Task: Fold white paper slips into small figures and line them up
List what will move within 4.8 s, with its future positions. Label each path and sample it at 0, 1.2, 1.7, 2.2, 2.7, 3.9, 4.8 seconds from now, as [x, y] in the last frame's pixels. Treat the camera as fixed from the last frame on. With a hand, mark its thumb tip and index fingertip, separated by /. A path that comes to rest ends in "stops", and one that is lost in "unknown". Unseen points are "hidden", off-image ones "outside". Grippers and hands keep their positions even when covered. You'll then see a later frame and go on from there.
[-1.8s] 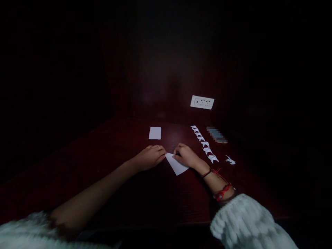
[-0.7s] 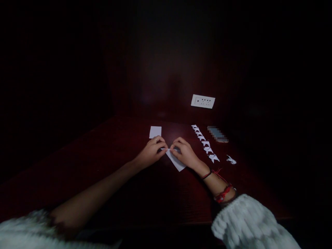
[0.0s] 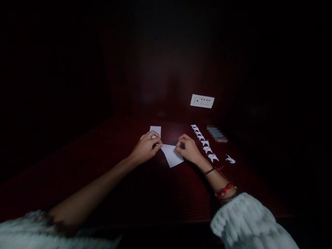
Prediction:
white paper slip with folds: [172, 155] [173, 154] [176, 150] [177, 160] [170, 153] [165, 157] [165, 156]
left hand: [161, 145]/[162, 146] [162, 145]/[162, 146] [155, 140]/[157, 139] [163, 159]/[168, 156] [164, 160]/[164, 162] [162, 160]/[165, 155] [163, 159]/[167, 150]
right hand: [178, 147]/[178, 148] [175, 147]/[173, 148] [180, 142]/[179, 143] [175, 155]/[175, 144] [178, 153]/[177, 142] [176, 158]/[169, 158] [177, 159]/[169, 160]

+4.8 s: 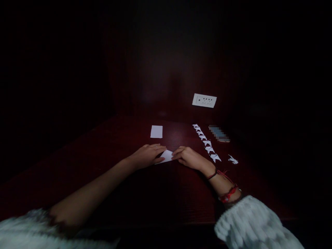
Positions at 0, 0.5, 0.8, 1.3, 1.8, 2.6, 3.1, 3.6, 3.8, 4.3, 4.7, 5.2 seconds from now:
right hand: [179, 160]/[171, 160] [179, 160]/[171, 161] [179, 157]/[169, 154] [177, 159]/[170, 160] [177, 160]/[171, 162] [177, 162]/[171, 157] [175, 160]/[170, 157] [175, 160]/[171, 158] [175, 160]/[170, 157] [176, 161]/[171, 158] [186, 159]/[187, 161] [177, 156]/[178, 155]

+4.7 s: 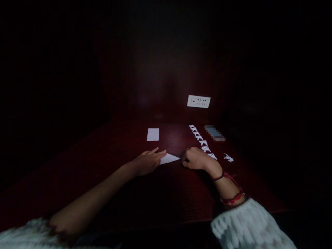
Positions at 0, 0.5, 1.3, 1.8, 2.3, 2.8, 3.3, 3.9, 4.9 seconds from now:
white paper slip with folds: [167, 160] [168, 160] [167, 162] [165, 159] [156, 152] [167, 164] [162, 162] [163, 164] [169, 158]
right hand: [183, 161]/[185, 163] [175, 158]/[175, 157] [172, 155]/[169, 156] [173, 156]/[171, 157] [178, 148]/[176, 147] [176, 161]/[173, 161] [175, 161]/[175, 160] [173, 162]/[169, 160] [176, 161]/[173, 159]

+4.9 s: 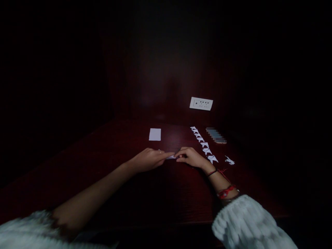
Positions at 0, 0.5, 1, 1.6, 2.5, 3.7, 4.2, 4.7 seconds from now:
white paper slip with folds: [171, 158] [171, 157] [176, 160] [178, 163] [179, 164] [178, 161] [179, 160] [175, 155]
left hand: [164, 159]/[174, 153] [166, 160]/[169, 156] [171, 174]/[177, 165] [169, 170]/[175, 163] [169, 171]/[175, 163] [171, 162]/[177, 157] [171, 160]/[176, 157] [170, 161]/[172, 160]
right hand: [177, 161]/[175, 159] [181, 152]/[181, 151] [179, 154]/[180, 145] [177, 157]/[172, 157] [177, 159]/[172, 160] [184, 157]/[176, 155] [185, 157]/[180, 157] [183, 156]/[183, 151]

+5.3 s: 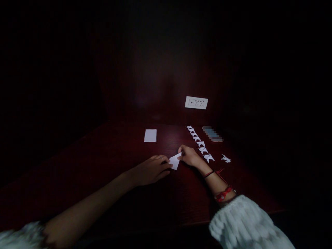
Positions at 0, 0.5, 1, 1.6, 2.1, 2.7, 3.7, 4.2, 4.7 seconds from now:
white paper slip with folds: [175, 161] [172, 163] [171, 164] [171, 164] [172, 163] [172, 164] [172, 163] [167, 159] [168, 159]
left hand: [169, 172]/[174, 167] [168, 171]/[172, 167] [168, 172]/[172, 164] [167, 170]/[172, 164] [167, 168]/[171, 165] [167, 168]/[172, 165] [166, 166]/[170, 165] [165, 155]/[166, 155] [164, 155]/[167, 157]
right hand: [179, 158]/[178, 153] [177, 161]/[175, 163] [177, 164]/[173, 167] [181, 165]/[174, 169] [179, 159]/[172, 161] [178, 161]/[172, 162] [178, 159]/[175, 157] [172, 156]/[173, 155] [170, 155]/[169, 157]

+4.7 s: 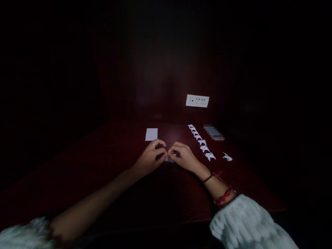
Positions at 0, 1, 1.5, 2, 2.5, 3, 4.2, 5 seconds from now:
white paper slip with folds: [169, 158] [166, 153] [161, 151] [164, 155] [170, 149] [165, 150] [166, 159] [165, 151]
left hand: [165, 155]/[168, 157] [163, 151]/[166, 149] [158, 145]/[159, 147] [162, 149]/[163, 151] [160, 151]/[161, 152] [161, 149]/[160, 153] [164, 152]/[165, 154] [159, 146]/[160, 148]
right hand: [170, 155]/[170, 157] [171, 151]/[170, 153] [173, 153]/[171, 155] [170, 152]/[169, 154] [177, 147]/[176, 149] [166, 157]/[166, 150] [171, 154]/[170, 156] [171, 150]/[171, 152]

